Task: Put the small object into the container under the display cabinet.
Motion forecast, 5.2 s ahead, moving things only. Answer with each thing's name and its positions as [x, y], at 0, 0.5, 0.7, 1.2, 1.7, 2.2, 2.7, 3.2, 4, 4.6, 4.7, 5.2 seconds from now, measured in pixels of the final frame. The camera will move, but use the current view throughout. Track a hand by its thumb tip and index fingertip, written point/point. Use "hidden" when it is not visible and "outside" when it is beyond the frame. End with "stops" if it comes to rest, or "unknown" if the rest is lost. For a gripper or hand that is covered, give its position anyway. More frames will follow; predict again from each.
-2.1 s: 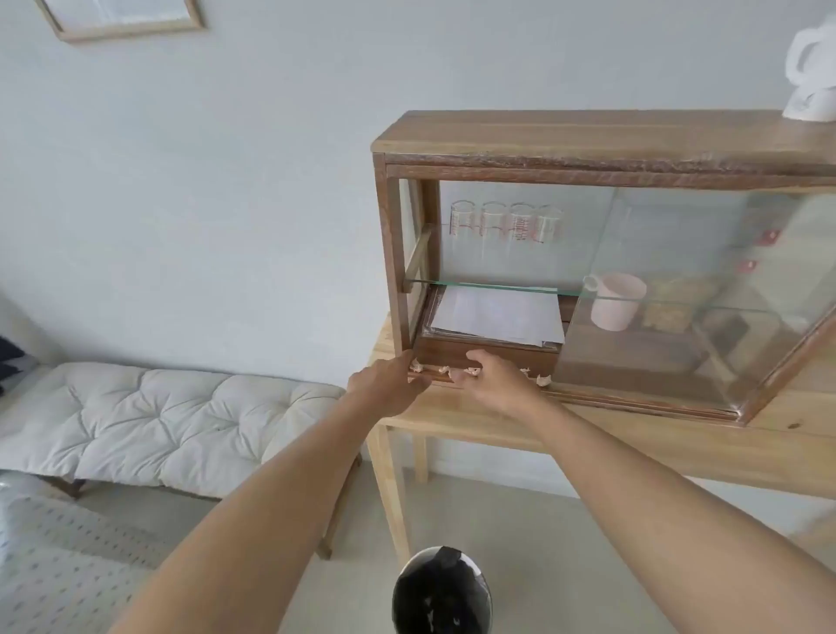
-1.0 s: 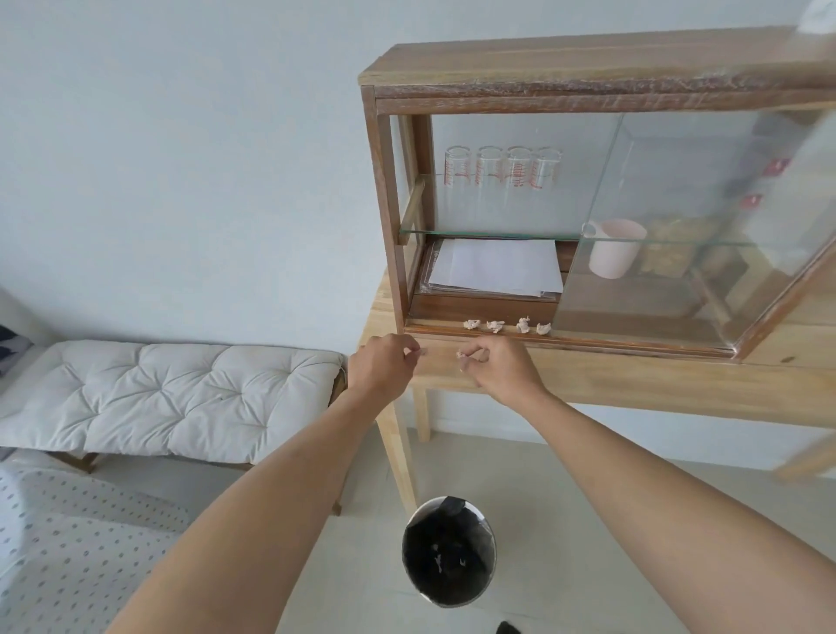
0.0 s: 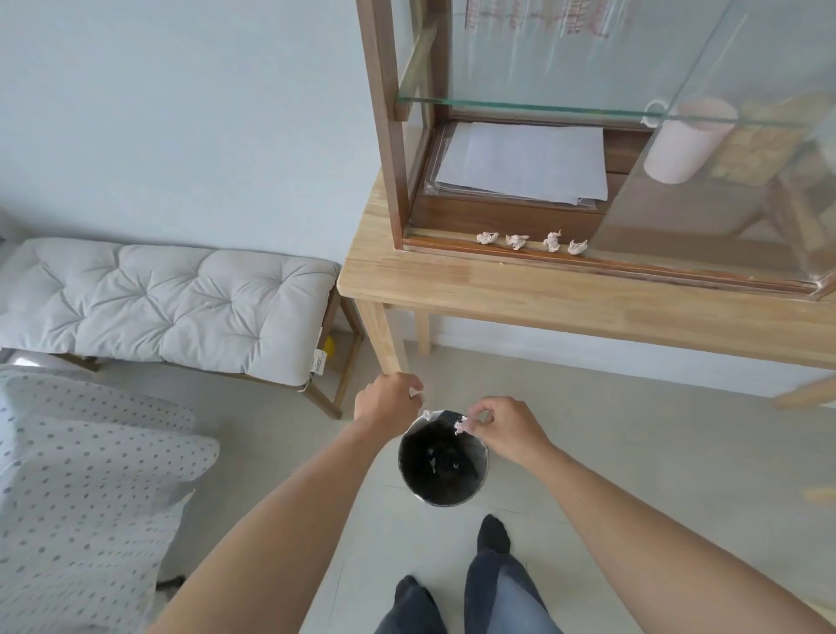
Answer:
small crumpled paper ball: [487, 238] [487, 238] [487, 238] [487, 238] [489, 242] [455, 277] [419, 373] [435, 433] hidden hidden hidden hidden
small crumpled paper ball: [517, 242] [517, 242] [517, 242] [517, 242] [516, 244] [512, 284] [484, 386] [453, 445] hidden hidden hidden hidden
left hand: [418, 390]/[421, 384] [416, 342]/[415, 330] [414, 312]/[414, 300] [451, 251]/[451, 237] [494, 235]/[487, 231] [466, 275]/[465, 273] [426, 371]/[427, 367] [434, 394]/[432, 381] [461, 294]/[459, 281] [532, 246]/[532, 229] [543, 245]/[545, 224] [548, 244]/[545, 240]
right hand: [462, 422]/[468, 419] [474, 373]/[478, 370] [483, 339]/[486, 334] [516, 252]/[518, 248] [516, 243]/[513, 243] [508, 284]/[510, 290] [481, 386]/[483, 394] [466, 424]/[471, 411] [525, 327]/[526, 318] [558, 237]/[567, 226] [560, 244]/[570, 225] [583, 255]/[573, 255]

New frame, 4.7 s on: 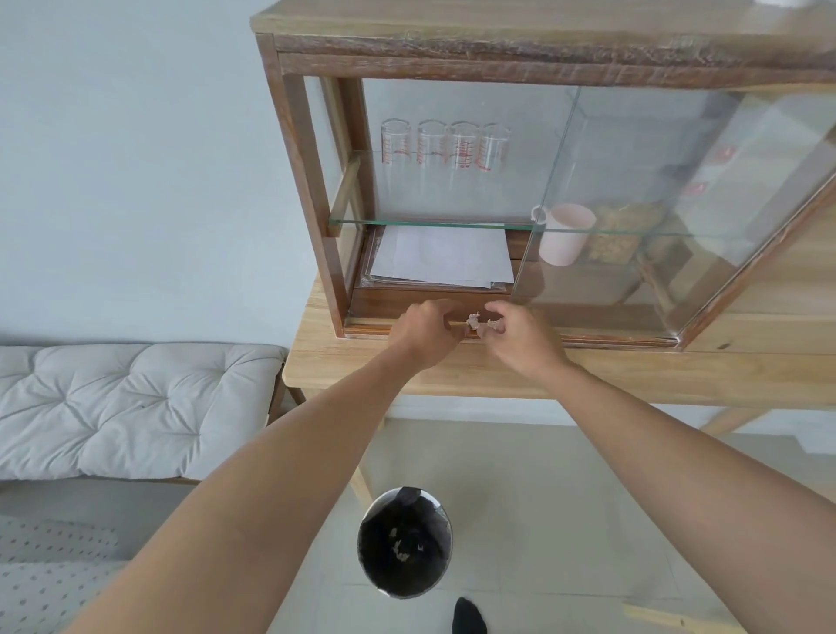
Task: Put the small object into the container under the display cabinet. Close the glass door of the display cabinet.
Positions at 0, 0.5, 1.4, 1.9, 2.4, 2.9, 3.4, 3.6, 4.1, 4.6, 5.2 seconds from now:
small crumpled paper ball: [473, 320] [466, 323] [374, 457] [381, 520] hidden hidden hidden hidden hidden hidden hidden
small crumpled paper ball: [495, 324] [493, 330] [439, 464] [408, 555] hidden hidden hidden hidden hidden hidden hidden
sliding glass cabinet door: [647, 225] [647, 225] [647, 225] [647, 225] [647, 225] [647, 225] [647, 225] [647, 225] [651, 229] [576, 222] [504, 222]
left hand: [465, 325]/[465, 306] [469, 323]/[467, 319] [384, 454]/[381, 447] [373, 476]/[366, 457] [367, 461]/[363, 444] [387, 395]/[377, 359] [418, 364]/[389, 304] [411, 354]/[381, 293] [367, 309]/[309, 247] [370, 306]/[304, 242] [369, 304]/[309, 246]
right hand: [478, 323]/[485, 305] [498, 330]/[491, 330] [432, 464]/[434, 469] [427, 497]/[437, 480] [442, 473]/[449, 460] [499, 399]/[497, 398] [516, 365]/[524, 351] [524, 350]/[537, 321] [576, 265]/[578, 182] [522, 257]/[510, 174] [456, 251]/[439, 166]

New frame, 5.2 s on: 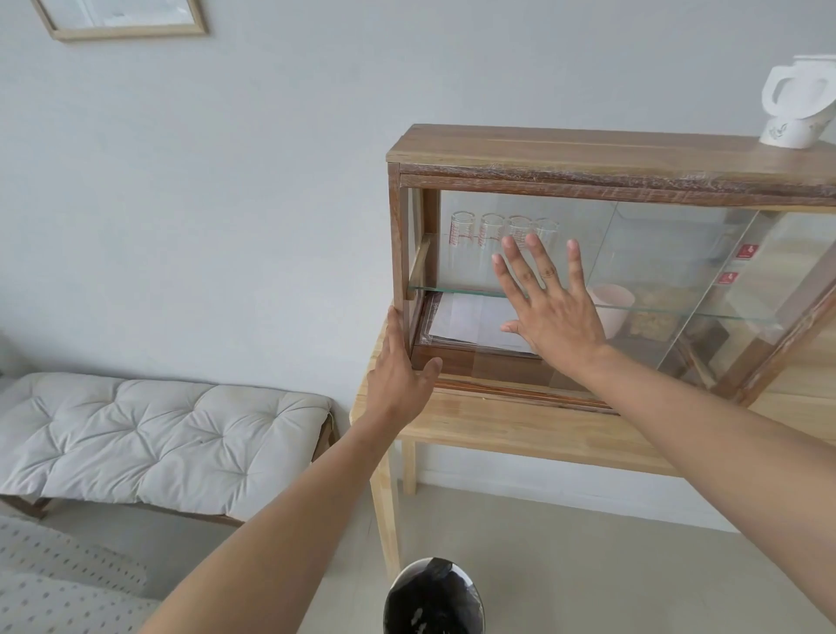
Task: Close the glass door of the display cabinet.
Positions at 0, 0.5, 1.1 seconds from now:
right hand: [511, 319]/[504, 251] [544, 336]/[533, 268] [549, 347]/[532, 275]

